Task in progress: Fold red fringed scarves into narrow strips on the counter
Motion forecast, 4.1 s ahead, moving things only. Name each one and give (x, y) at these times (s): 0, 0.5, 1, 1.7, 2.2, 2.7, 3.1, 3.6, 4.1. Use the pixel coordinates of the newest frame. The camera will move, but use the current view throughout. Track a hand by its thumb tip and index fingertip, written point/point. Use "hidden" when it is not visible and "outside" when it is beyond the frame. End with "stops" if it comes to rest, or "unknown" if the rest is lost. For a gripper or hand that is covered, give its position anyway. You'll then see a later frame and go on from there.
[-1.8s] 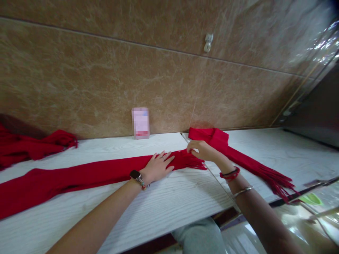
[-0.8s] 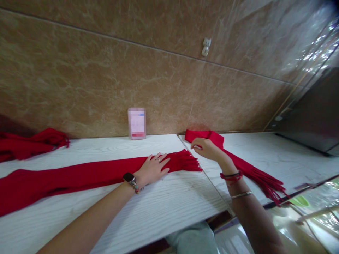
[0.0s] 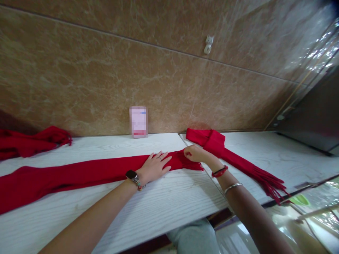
right hand: (189, 156)/(187, 160) (187, 153)/(184, 156) (188, 153)/(185, 156) (194, 156)/(191, 157) (180, 172)/(176, 152) (185, 159)/(182, 146) (190, 156)/(186, 151) (173, 159)/(170, 153) (185, 159)/(181, 153)

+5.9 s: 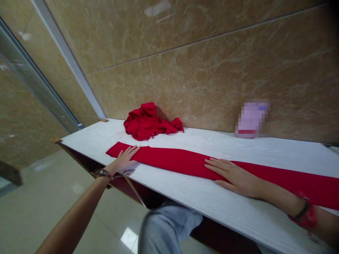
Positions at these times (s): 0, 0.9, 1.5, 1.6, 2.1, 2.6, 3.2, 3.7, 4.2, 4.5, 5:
red fringed scarf folded into a long strip: (217, 169) (207, 169) (205, 167) (206, 167) (205, 167) (203, 168) (221, 167) (219, 166) (217, 167) (220, 166) (221, 167)
left hand: (137, 161)/(139, 149) (129, 156)/(130, 141) (125, 148)/(126, 142) (126, 148)/(127, 142) (119, 144)/(122, 139) (121, 152)/(125, 146) (117, 152)/(124, 142) (119, 145)/(121, 137) (120, 147)/(128, 137) (140, 151)/(153, 148) (156, 155)/(169, 152)
right hand: (216, 183)/(204, 167) (177, 177)/(170, 163) (177, 175)/(171, 162) (177, 175)/(172, 162) (180, 174)/(175, 161) (193, 162)/(189, 154) (206, 155)/(201, 154) (207, 154)/(201, 150) (205, 155)/(199, 151) (201, 167)/(194, 159) (204, 176)/(193, 163)

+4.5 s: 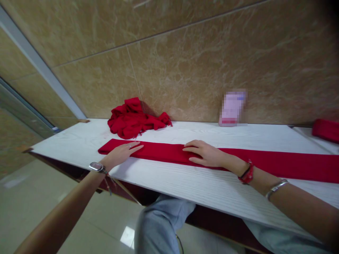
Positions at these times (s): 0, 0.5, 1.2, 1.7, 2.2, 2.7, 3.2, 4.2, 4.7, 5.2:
red fringed scarf folded into a long strip: (206, 156) (207, 156) (206, 157) (206, 157) (206, 157) (196, 157) (197, 156) (190, 155) (188, 156) (196, 156)
left hand: (127, 150)/(140, 145) (143, 153)/(158, 148) (162, 154)/(170, 146) (149, 156)/(166, 150) (151, 158)/(160, 150) (126, 154)/(131, 145) (117, 153)/(120, 144) (110, 153)/(116, 143) unknown
right hand: (189, 159)/(182, 152) (191, 167)/(181, 156) (197, 159)/(183, 153) (200, 164)/(185, 160) (187, 173)/(178, 160) (161, 165)/(157, 155) (133, 162)/(132, 152) (133, 161)/(131, 151) (133, 161)/(128, 156) (145, 157)/(144, 148)

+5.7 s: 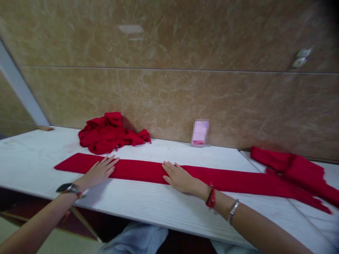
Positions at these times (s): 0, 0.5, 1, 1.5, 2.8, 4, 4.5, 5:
red fringed scarf folded into a long strip: (174, 174) (178, 175) (178, 174) (175, 174) (178, 179) (179, 175) stops
left hand: (112, 167)/(117, 161) (168, 173)/(172, 166) (196, 174)/(197, 164) (204, 179)/(205, 171) (216, 183)/(213, 173) (207, 180)/(203, 167) (228, 184)/(226, 172) (233, 191)/(234, 180)
right hand: (163, 178)/(161, 167) (195, 179)/(190, 167) (225, 179)/(218, 168) (275, 184)/(264, 181) (275, 189)/(263, 185) (240, 182)/(228, 172) (246, 177)/(235, 169) (257, 176)/(254, 175)

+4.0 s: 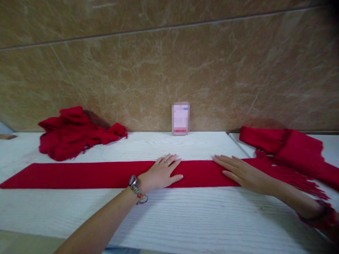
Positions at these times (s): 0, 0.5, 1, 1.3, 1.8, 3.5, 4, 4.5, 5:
red fringed scarf folded into a long strip: (153, 174) (154, 173) (152, 173) (153, 173) (153, 174) (151, 157) (154, 156) stops
left hand: (183, 177)/(181, 161) (206, 179)/(206, 164) (210, 189)/(214, 173) (207, 185)/(214, 173) (207, 186)/(214, 173) (164, 151)/(165, 143) (166, 157)/(168, 148) (164, 165)/(162, 150) (162, 166)/(159, 150)
right hand: (221, 174)/(210, 161) (228, 167)/(218, 157) (242, 163)/(240, 161) (260, 167)/(259, 165) (252, 158)/(244, 154) unknown

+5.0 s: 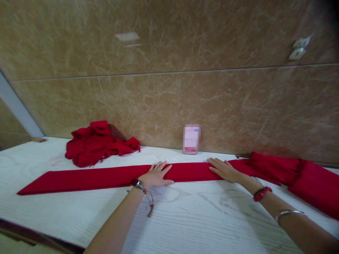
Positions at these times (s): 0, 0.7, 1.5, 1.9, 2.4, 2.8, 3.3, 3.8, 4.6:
left hand: (174, 184)/(171, 167) (171, 184)/(175, 173) (160, 179)/(165, 176) (161, 187)/(170, 180) (164, 181)/(170, 175) (184, 177)/(185, 168) stops
right hand: (211, 170)/(205, 164) (196, 174)/(190, 166) (186, 179)/(178, 175) (187, 184)/(177, 180) (188, 175)/(182, 165) (194, 176)/(190, 166) (241, 170)/(235, 167) (214, 176)/(208, 166) (213, 174)/(208, 165)

